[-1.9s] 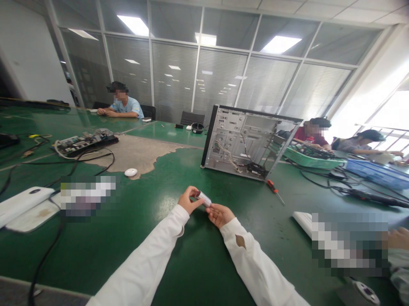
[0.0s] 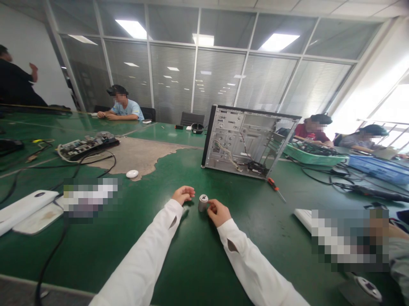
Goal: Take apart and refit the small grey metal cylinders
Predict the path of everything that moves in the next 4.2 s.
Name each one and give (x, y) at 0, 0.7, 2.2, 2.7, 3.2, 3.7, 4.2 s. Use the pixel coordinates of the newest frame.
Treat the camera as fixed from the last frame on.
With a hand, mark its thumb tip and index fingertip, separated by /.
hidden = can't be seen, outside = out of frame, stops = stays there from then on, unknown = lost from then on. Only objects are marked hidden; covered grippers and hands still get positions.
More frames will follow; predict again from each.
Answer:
left hand: (189, 198)/(194, 190) (194, 204)/(200, 199) (202, 204)/(202, 195) (202, 206)/(201, 196) (202, 206)/(202, 196) (202, 206)/(202, 196) (200, 208)/(204, 198)
right hand: (210, 211)/(207, 204) (207, 211)/(205, 205) (221, 210)/(217, 201) (229, 205)/(225, 201) (229, 205)/(225, 201) (229, 205)/(225, 201) (222, 206)/(219, 196)

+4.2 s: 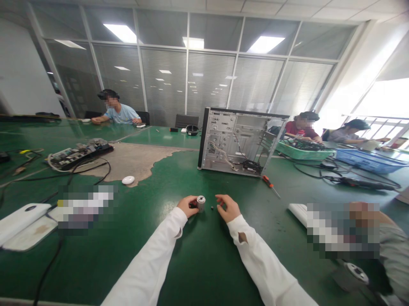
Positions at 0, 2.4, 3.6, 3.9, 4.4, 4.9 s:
small grey metal cylinder: (201, 203) hidden (326, 259) (326, 261) (330, 262) (330, 262)
small grey metal cylinder: (350, 277) (350, 277) (350, 277) (350, 277) (350, 277) (287, 244)
left hand: (198, 211)/(202, 200) (201, 210)/(204, 208) stops

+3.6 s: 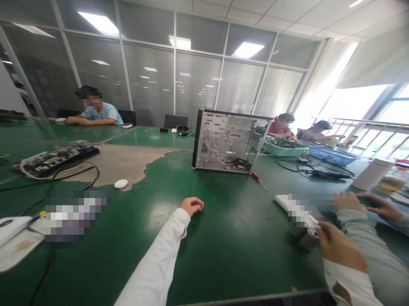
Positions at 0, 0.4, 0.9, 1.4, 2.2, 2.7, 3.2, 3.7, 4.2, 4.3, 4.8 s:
small grey metal cylinder: (298, 229) (298, 229) (298, 229) (290, 222) (199, 200) (201, 200) (204, 198) (204, 198) (205, 199) (204, 200) (201, 197)
left hand: (201, 207)/(204, 205) (201, 207)/(203, 205) (201, 207)/(204, 206) (200, 207)/(202, 205) (201, 210)/(199, 195) (202, 208)/(201, 200) (203, 211)/(202, 195) (206, 205)/(204, 195) (209, 204)/(206, 196) (208, 203)/(205, 196) (204, 199)/(200, 195)
right hand: (320, 231)/(322, 225) (317, 232)/(318, 229) (312, 232)/(317, 225) (288, 219)/(285, 214) (207, 203)/(207, 192) (205, 205)/(202, 195) (206, 197)/(211, 192) (209, 194)/(209, 196) (207, 196)/(202, 202) (206, 196)/(202, 204) (206, 197)/(199, 208)

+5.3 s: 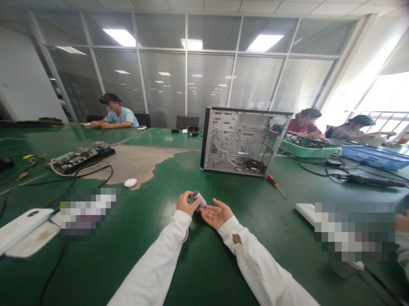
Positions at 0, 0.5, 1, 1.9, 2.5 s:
small grey metal cylinder: (199, 200) (202, 198) (206, 206) stops
left hand: (199, 198)/(196, 196) (202, 199)/(197, 204) (209, 207)/(209, 212) (208, 216)/(208, 207) (206, 213)/(205, 203)
right hand: (213, 200)/(206, 205) (216, 201)/(214, 196) (211, 204)/(211, 195) (206, 212)/(207, 201) (217, 197)/(213, 197)

